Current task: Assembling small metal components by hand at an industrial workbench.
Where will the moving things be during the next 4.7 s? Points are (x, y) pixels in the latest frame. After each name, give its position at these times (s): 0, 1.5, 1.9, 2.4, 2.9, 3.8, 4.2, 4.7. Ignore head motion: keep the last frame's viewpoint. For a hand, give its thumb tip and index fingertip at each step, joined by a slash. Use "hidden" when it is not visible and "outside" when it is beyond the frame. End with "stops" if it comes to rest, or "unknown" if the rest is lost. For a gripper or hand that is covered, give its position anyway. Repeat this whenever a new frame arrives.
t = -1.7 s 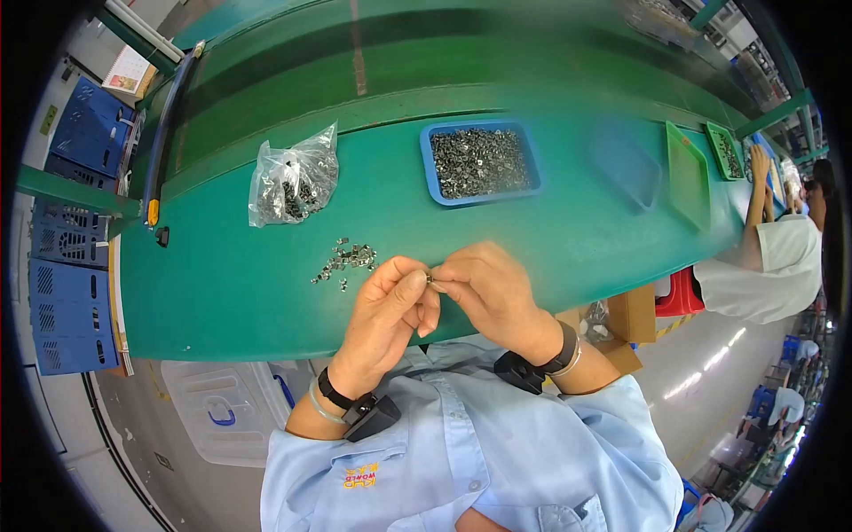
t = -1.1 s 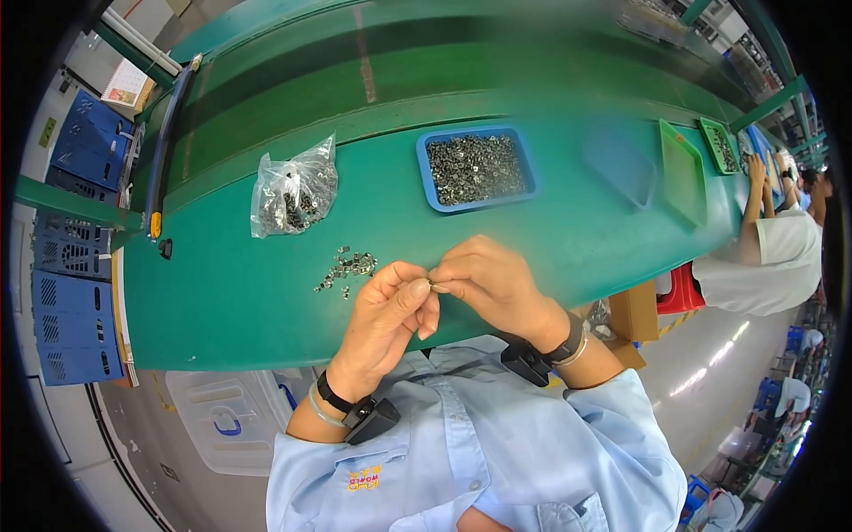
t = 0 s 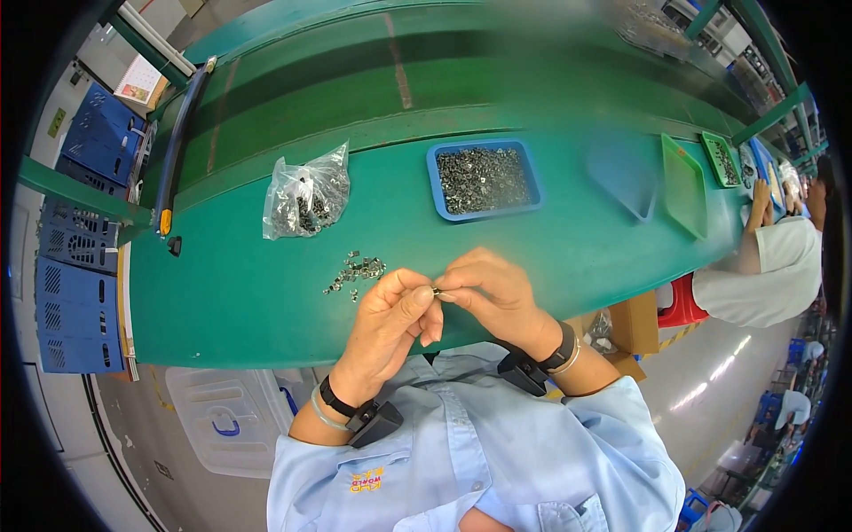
small metal clip: hidden hidden hidden hidden (392, 276) (416, 234) (410, 283) (427, 301)
left hand: (420, 286)/(430, 290) (416, 301)/(429, 297) (424, 299)/(434, 295) (379, 315)/(390, 313) (382, 292)/(394, 288) (376, 287)/(387, 288) (399, 281)/(412, 282) (416, 300)/(425, 301)
right hand: (443, 295)/(443, 283) (441, 307)/(440, 298) (442, 302)/(441, 295) (424, 250)/(419, 240) (408, 284)/(406, 274) (422, 247)/(421, 231) (420, 291)/(415, 275) (436, 309)/(434, 294)

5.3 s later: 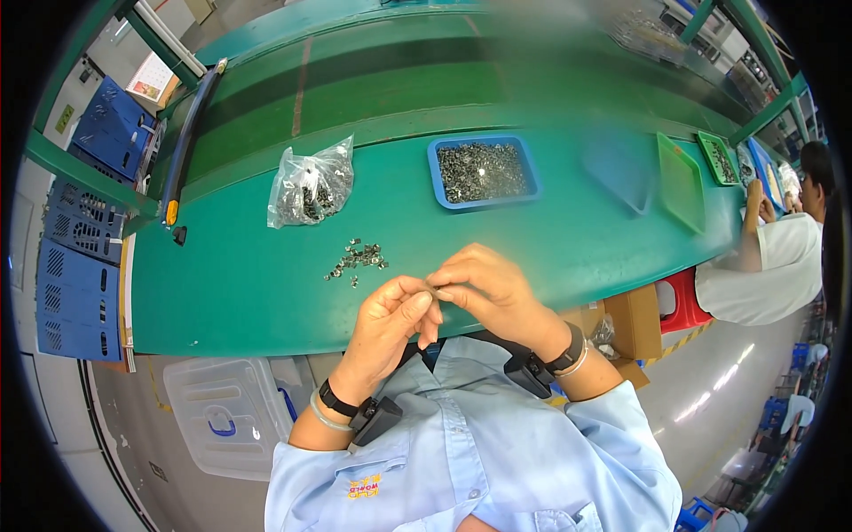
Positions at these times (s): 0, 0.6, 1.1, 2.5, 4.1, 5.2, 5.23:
small metal clip: (434, 291) (435, 290) (430, 291) (437, 290) (439, 303) (432, 316) (432, 316)
left hand: (420, 292)/(432, 296) (424, 294)/(438, 302) (415, 291)/(429, 300) (427, 288)/(437, 296) (424, 300)/(437, 309) (418, 311)/(439, 310) (418, 310)/(438, 310)
right hand: (442, 294)/(437, 282) (442, 295)/(439, 283) (437, 298)/(435, 284) (444, 293)/(438, 287) (447, 309)/(446, 299) (439, 321)/(428, 285) (439, 321)/(428, 285)

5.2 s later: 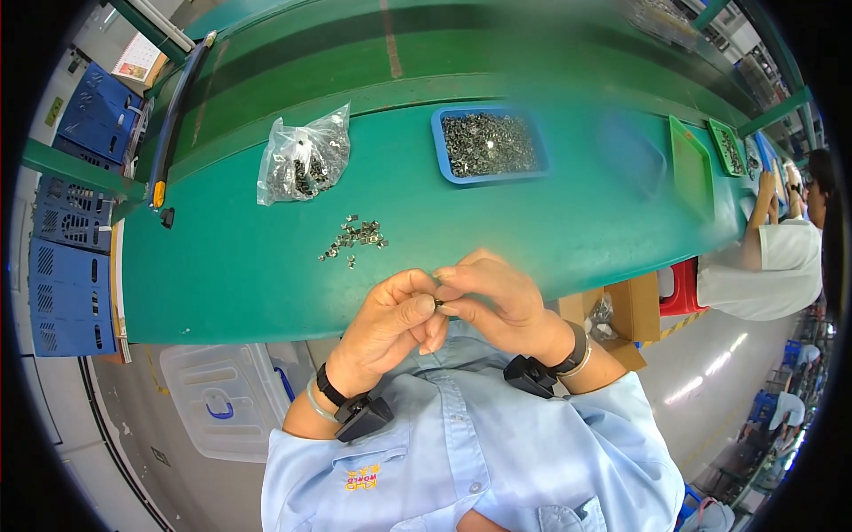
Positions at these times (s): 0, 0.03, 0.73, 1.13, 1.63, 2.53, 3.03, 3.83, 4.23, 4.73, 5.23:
small metal clip: hidden hidden hidden hidden (385, 245) (430, 264) (441, 262) (446, 261) (443, 265) (439, 266) (435, 261)
left hand: (423, 298)/(445, 296) (423, 297)/(444, 295) (421, 284)/(435, 297) (415, 281)/(427, 293) (380, 286)/(393, 295) (416, 264)/(434, 261) (428, 261)/(444, 260) (429, 256)/(440, 265) (425, 257)/(439, 264) (425, 258)/(433, 268) (420, 255)/(431, 265)
right hand: (445, 309)/(435, 272) (445, 308)/(435, 271) (446, 301)/(450, 236) (485, 190)/(477, 167) (401, 250)/(398, 237) (438, 277)/(436, 256) (448, 271)/(448, 257) (454, 268)/(451, 253) (450, 272)/(453, 257) (445, 274)/(445, 262) (442, 272)/(444, 258)

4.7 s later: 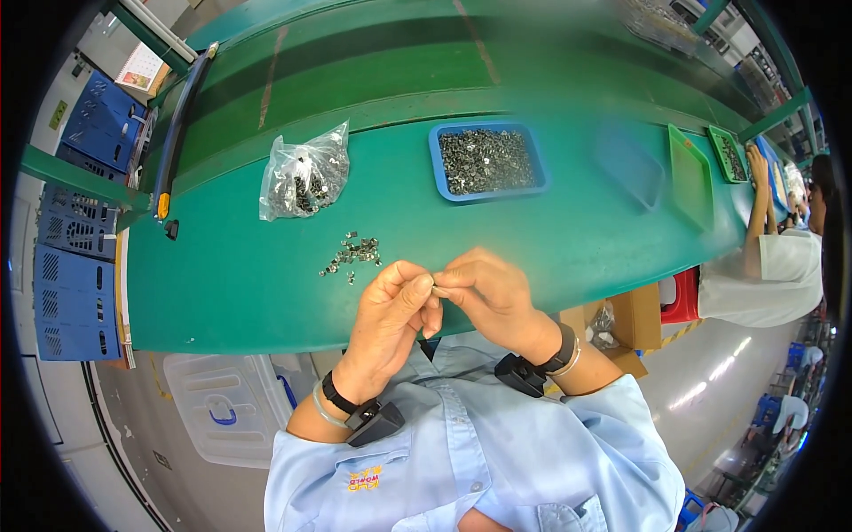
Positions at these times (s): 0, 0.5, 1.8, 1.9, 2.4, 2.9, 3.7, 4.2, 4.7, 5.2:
small metal clip: hidden hidden hidden hidden (422, 251) (420, 272) (424, 288) (430, 295) (435, 292) (435, 301)
left hand: (420, 276)/(428, 285) (416, 274)/(427, 282) (382, 296)/(395, 291) (378, 298)/(392, 293) (380, 291)/(392, 288) (398, 282)/(415, 282) (413, 285)/(426, 287) (418, 288)/(425, 294) (417, 285)/(429, 291) (419, 294)/(429, 298)
right hand: (440, 292)/(440, 280) (438, 289)/(439, 275) (400, 244)/(393, 230) (393, 250)/(388, 236) (445, 243)/(446, 232) (429, 280)/(430, 263) (437, 295)/(437, 284) (441, 303)/(440, 294) stops

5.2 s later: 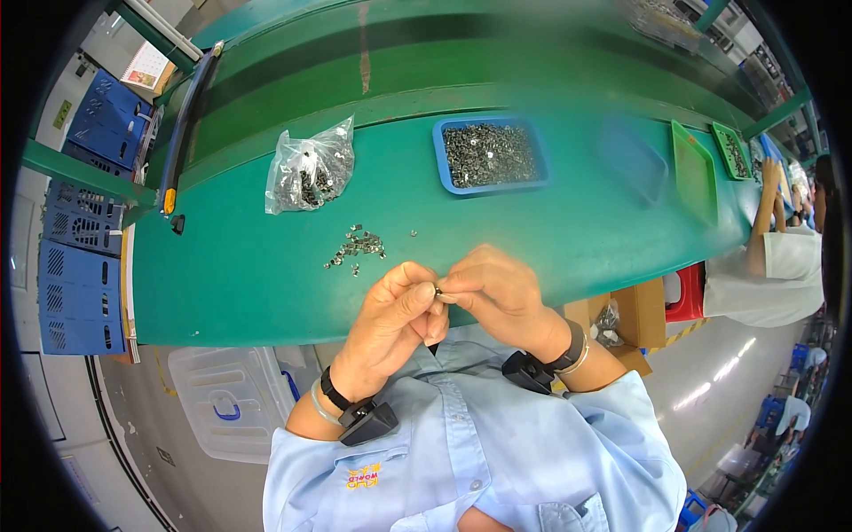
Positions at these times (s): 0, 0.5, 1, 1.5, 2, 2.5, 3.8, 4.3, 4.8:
small metal clip: (438, 291) (440, 273) hidden hidden hidden hidden hidden hidden hidden
small metal clip: (413, 233) (413, 233) (413, 233) (407, 245) (430, 274) (447, 270) (439, 279) stops
left hand: (422, 284)/(432, 288) (421, 268)/(433, 277) (399, 279)/(414, 283) (387, 281)/(403, 283) (418, 274)/(432, 271) (437, 273)/(452, 269) (427, 272)/(435, 280) stops
right hand: (447, 296)/(444, 287) (445, 284)/(446, 273) (491, 173)/(493, 163) (420, 247)/(420, 236) (438, 285)/(437, 265) (452, 279)/(455, 262) (445, 286)/(447, 272) stops

